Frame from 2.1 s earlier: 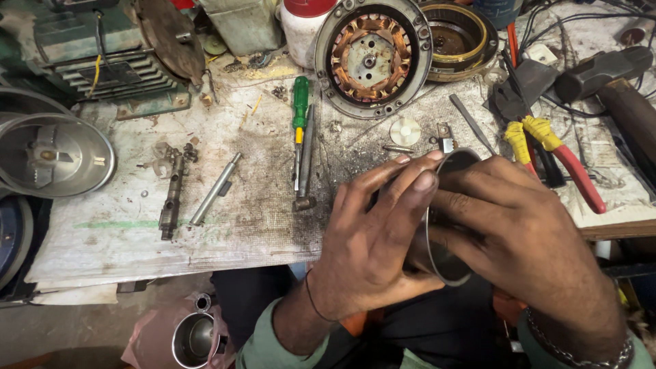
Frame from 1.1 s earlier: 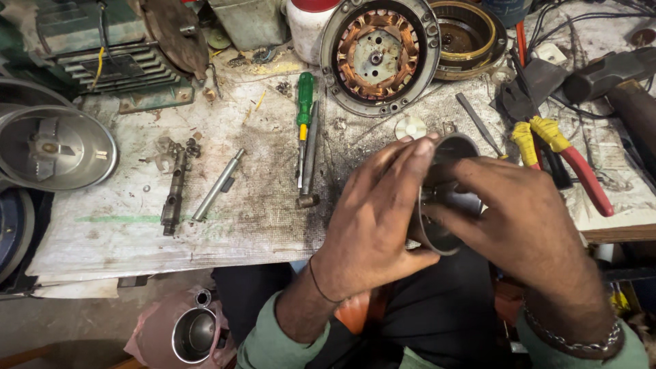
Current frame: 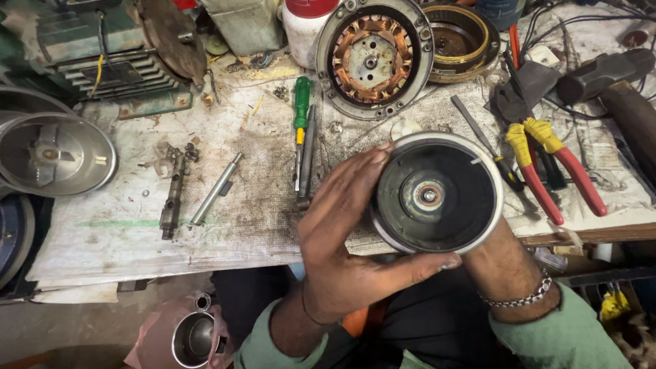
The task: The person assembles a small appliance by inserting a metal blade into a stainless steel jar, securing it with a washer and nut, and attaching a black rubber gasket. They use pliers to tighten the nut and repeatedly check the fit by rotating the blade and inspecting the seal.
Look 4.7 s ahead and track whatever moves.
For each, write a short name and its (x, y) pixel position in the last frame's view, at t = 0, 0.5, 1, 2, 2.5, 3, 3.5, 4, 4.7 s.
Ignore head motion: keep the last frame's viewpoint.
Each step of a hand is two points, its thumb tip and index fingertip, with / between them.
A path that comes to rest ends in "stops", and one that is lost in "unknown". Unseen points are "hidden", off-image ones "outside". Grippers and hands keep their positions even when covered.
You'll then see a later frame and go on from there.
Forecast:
stainless steel jar with black base: (436, 193) (436, 195) (432, 190) (444, 198) (431, 174) (389, 145) (413, 142) (380, 197) (381, 206)
left hand: (447, 265)/(382, 164) (450, 267)/(383, 165) (441, 252)/(379, 157) (412, 265)/(395, 163) (412, 239)/(371, 147) (418, 212)/(387, 159) (342, 194)/(296, 134) (343, 182)/(360, 144) (329, 174)/(350, 145)
right hand: (436, 175)/(412, 158) (434, 181)/(412, 165) (442, 213)/(437, 173) (434, 196)/(415, 140) (454, 163)/(437, 135) (409, 236)/(460, 120) (433, 211)/(474, 105) (411, 253)/(433, 136) (393, 260)/(447, 143)

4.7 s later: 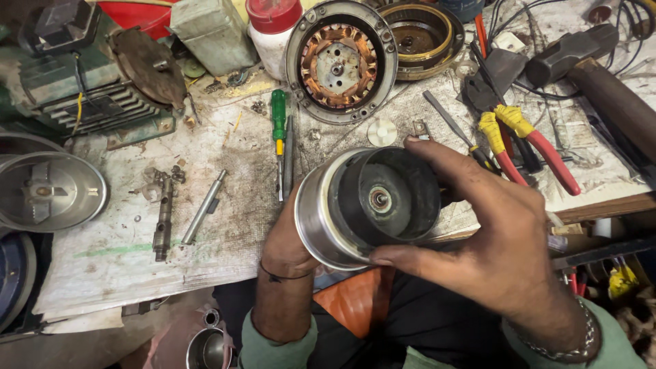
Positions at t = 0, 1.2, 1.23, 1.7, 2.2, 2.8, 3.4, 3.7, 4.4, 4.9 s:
stainless steel jar with black base: (366, 207) (348, 185) (350, 186) (364, 191) (353, 189) (355, 184) (360, 183) (365, 184) (378, 166) (367, 171)
black rubber coupler: hidden (451, 129) (458, 135) (434, 161) (409, 187) hidden hidden hidden hidden hidden
left hand: (314, 182)/(333, 151) (316, 196)/(318, 143) (322, 199)/(322, 143) (373, 231)/(357, 170) (353, 234)/(324, 160) (372, 220)/(343, 143) (367, 208)/(355, 172) (369, 211)/(355, 179) (361, 203)/(352, 166) (352, 193)/(352, 154)
right hand: (380, 259)/(418, 140) (456, 138)/(459, 115) (458, 148)/(461, 127) (436, 206)/(427, 176) (428, 212)/(460, 174) (419, 186)/(447, 135) (464, 189)/(467, 143) (456, 156)/(462, 125) (432, 150)/(403, 137) (414, 167)/(396, 143)

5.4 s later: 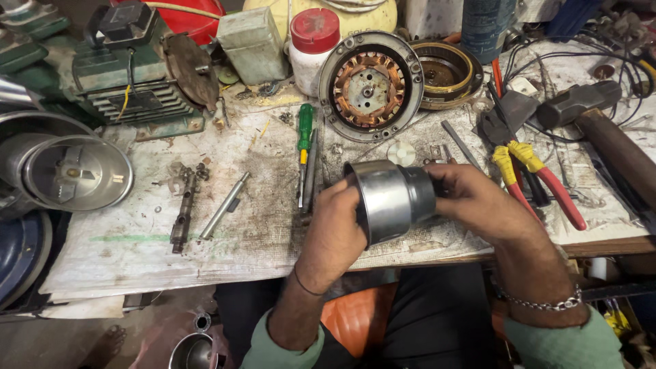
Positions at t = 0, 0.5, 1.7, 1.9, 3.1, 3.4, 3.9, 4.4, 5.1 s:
stainless steel jar with black base: (390, 200) (371, 216) (387, 216) (390, 218) (352, 187) (342, 205) (353, 216) (350, 222) (371, 212)
pliers with red and yellow handles: (515, 159) (515, 159) (515, 159) (515, 159) (533, 149) (520, 186) (508, 238) (500, 218) (526, 165)
black rubber coupler: hidden hidden hidden hidden (368, 167) (369, 200) hidden hidden hidden
left hand: (385, 215)/(387, 179) (372, 222)/(368, 191) (384, 227)/(384, 181) (387, 231)/(387, 190) (333, 191)/(359, 161) (327, 209)/(339, 170) (353, 233)/(351, 175) (360, 244)/(355, 186) (353, 192)/(359, 180)
right hand: (421, 210)/(404, 190) (432, 220)/(423, 201) (424, 263)/(419, 165) (428, 266)/(420, 165) (546, 169)/(513, 134) (570, 180)/(498, 148) (507, 228)/(472, 218) (475, 211)/(427, 215) (500, 176)/(493, 139)

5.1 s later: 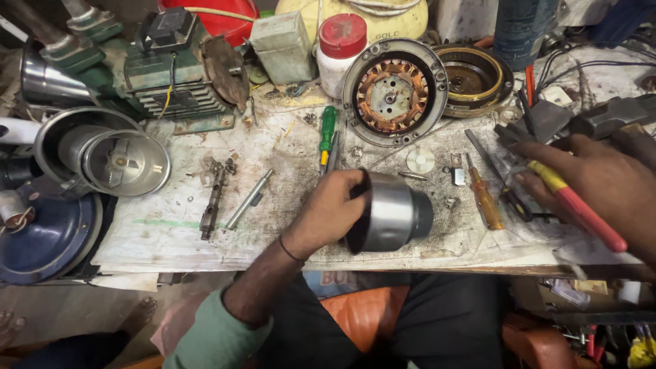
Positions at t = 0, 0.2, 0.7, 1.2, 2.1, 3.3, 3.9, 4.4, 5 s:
stainless steel jar with black base: (387, 212) (383, 211) (395, 204) (397, 203) (430, 218) (434, 217) (441, 225) stops
metal mixer blade: hidden hidden hidden (387, 204) (411, 214) (416, 217) (433, 224) (427, 221) hidden
left hand: (371, 192)/(378, 181) (351, 192)/(353, 175) (399, 244)/(372, 132) (439, 271)/(378, 149) (436, 284)/(405, 156) (438, 265)/(420, 159) (440, 271)/(436, 171) stops
right hand: (526, 186)/(522, 147) (540, 192)/(524, 148) (421, 248)/(432, 172) (405, 253)/(417, 179) (430, 276)/(432, 193) (449, 260)/(430, 219) (430, 245)/(435, 209) (430, 240)/(433, 213) (442, 243)/(435, 217)

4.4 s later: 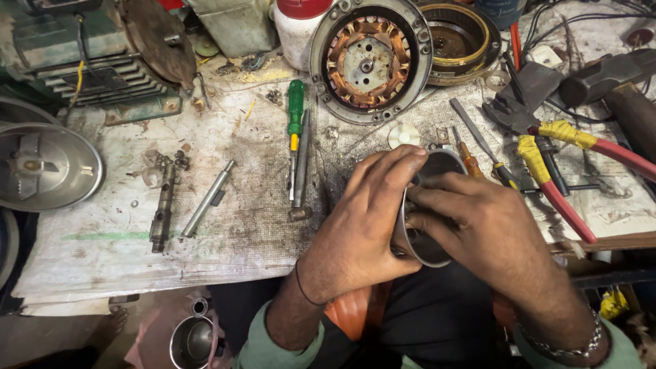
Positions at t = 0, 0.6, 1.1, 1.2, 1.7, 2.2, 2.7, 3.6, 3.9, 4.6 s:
stainless steel jar with black base: (430, 208) (430, 207) (432, 208) (432, 208) (428, 206) (425, 202) (424, 199) (425, 203) (425, 213) (417, 221)
left hand: (428, 259)/(422, 151) (431, 256)/(420, 149) (433, 260)/(428, 152) (434, 259)/(425, 151) (425, 257)/(418, 148) (426, 258)/(412, 144) (433, 258)/(411, 139) (435, 258)/(418, 149) (432, 268)/(430, 162) (420, 276)/(426, 180)
right hand: (416, 225)/(418, 196) (430, 227)/(421, 200) (420, 221)/(431, 203) (418, 222)/(431, 204) (441, 224)/(419, 194) (419, 225)/(416, 193) (421, 219)/(417, 193) (422, 221)/(421, 200) (429, 228)/(424, 210) (436, 240)/(431, 213)

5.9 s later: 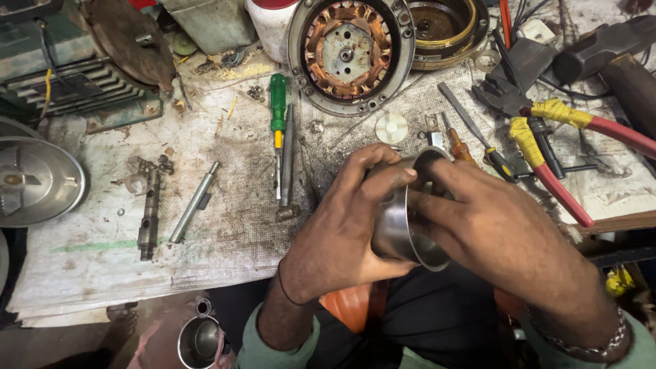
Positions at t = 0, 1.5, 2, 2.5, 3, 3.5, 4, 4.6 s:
left hand: (414, 265)/(409, 165) (419, 266)/(410, 164) (416, 265)/(412, 165) (419, 265)/(416, 167) (417, 266)/(414, 168) (417, 268)/(415, 169) (402, 261)/(393, 158) (400, 262)/(395, 165)
right hand: (424, 238)/(412, 200) (412, 233)/(414, 201) (415, 234)/(418, 204) (413, 230)/(418, 204) (413, 233)/(418, 203) (415, 230)/(422, 202) (426, 234)/(391, 199) (419, 229)/(396, 196)

